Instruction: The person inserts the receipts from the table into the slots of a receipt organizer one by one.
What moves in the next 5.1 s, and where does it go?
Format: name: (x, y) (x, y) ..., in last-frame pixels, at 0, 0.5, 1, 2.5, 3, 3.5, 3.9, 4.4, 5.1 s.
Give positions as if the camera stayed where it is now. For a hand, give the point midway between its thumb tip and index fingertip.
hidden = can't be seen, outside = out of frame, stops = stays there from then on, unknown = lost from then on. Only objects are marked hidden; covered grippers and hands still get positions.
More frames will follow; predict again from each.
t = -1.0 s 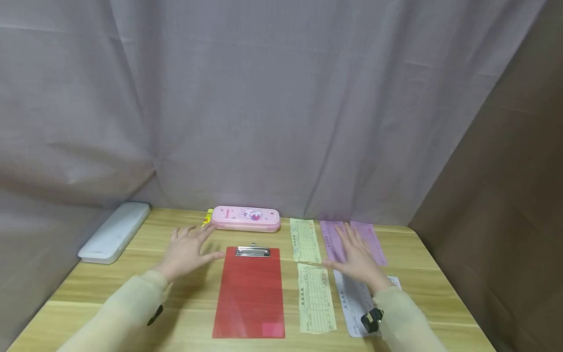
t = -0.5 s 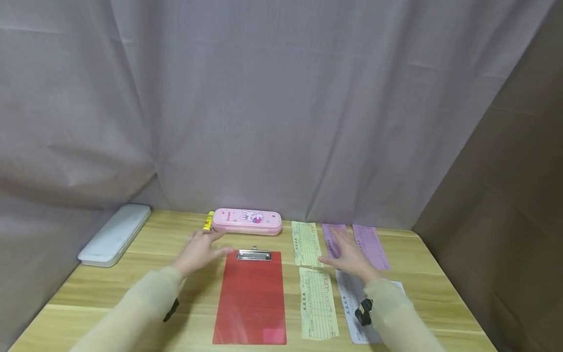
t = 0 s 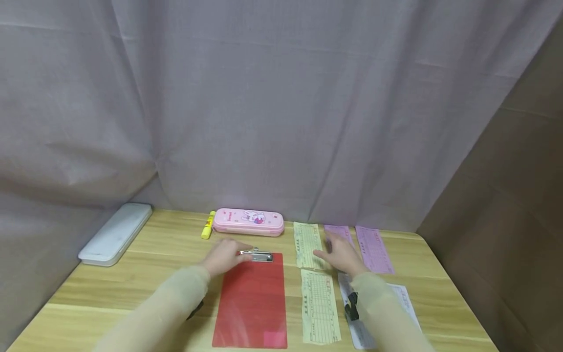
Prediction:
yellow receipt: (308, 245) (308, 245) (308, 245) (308, 249) (305, 245) (306, 233) (306, 240) (295, 257) (267, 274)
right hand: (329, 240) (328, 235) (322, 228) (314, 226) (324, 224) (333, 224) (337, 233) (323, 254) (298, 268)

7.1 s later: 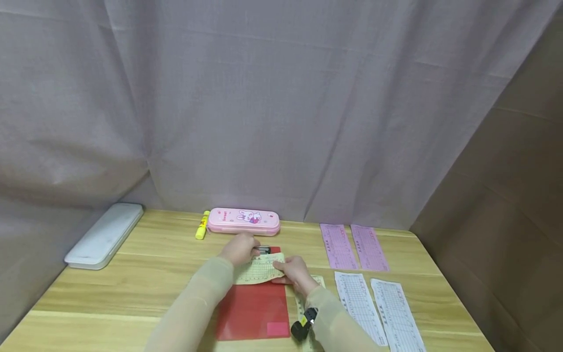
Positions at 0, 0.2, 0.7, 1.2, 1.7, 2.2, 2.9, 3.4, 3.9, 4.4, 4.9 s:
right hand: (283, 264) (283, 263) (283, 262) (284, 262) (284, 257) (285, 255) (287, 255) (297, 252) (316, 244) (338, 237) (341, 227)

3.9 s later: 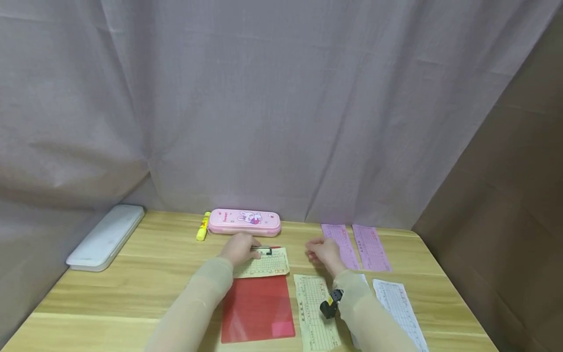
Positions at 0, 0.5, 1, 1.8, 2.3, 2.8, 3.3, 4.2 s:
pink receipt: (340, 243) (340, 243) (340, 243) (330, 248) (326, 250) (321, 243) (328, 245) (312, 249)
right hand: (317, 244) (340, 237) (343, 227) (342, 230) (343, 230) (347, 230) (355, 238) (341, 245)

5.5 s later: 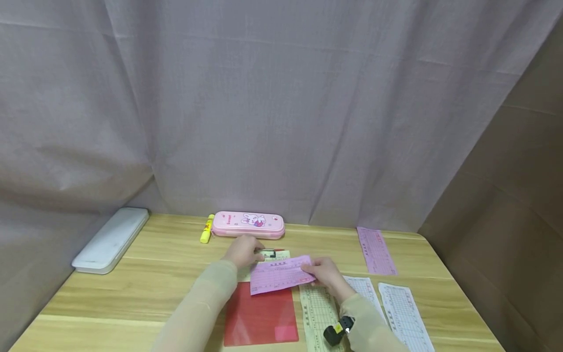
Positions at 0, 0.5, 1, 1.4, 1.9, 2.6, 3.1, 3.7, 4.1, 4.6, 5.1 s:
pink receipt: (281, 275) (270, 276) (266, 274) (265, 273) (265, 273) (265, 271) stops
right hand: (311, 267) (301, 269) (298, 267) (296, 267) (294, 267) (293, 264) (292, 265) (291, 263) (291, 263) (297, 259) (319, 250)

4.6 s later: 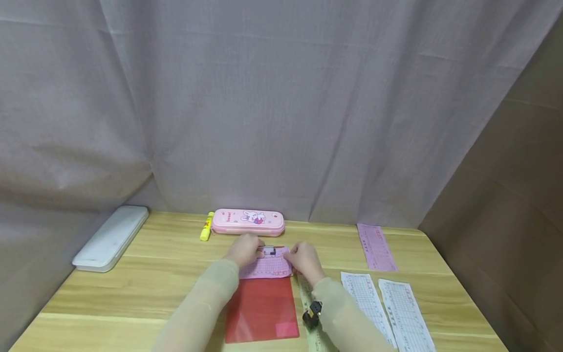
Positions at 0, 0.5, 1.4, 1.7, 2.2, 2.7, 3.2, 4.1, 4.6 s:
pink receipt: (376, 247) (376, 247) (376, 247) (376, 247) (369, 246) (366, 247) (350, 242) (347, 237) (347, 230)
right hand: (297, 256) (319, 247) (370, 233) (375, 231) (378, 231) (376, 233) (375, 234) (376, 231) (376, 225)

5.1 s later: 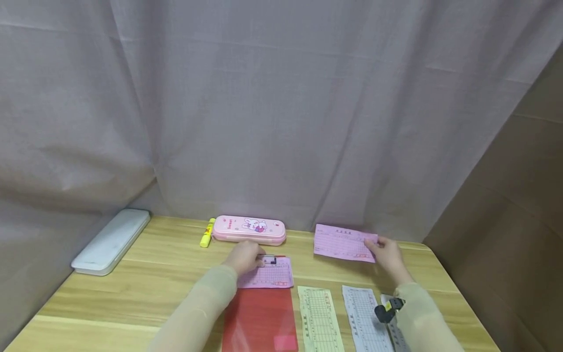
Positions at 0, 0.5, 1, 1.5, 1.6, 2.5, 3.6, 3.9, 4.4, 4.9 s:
pink receipt: (346, 243) (331, 252) (318, 262) (305, 277) (302, 280) (268, 283) (265, 280) (264, 278) (265, 273) (264, 272)
right hand: (376, 240) (362, 247) (347, 256) (335, 268) (332, 270) (301, 276) (290, 276) (291, 274) stops

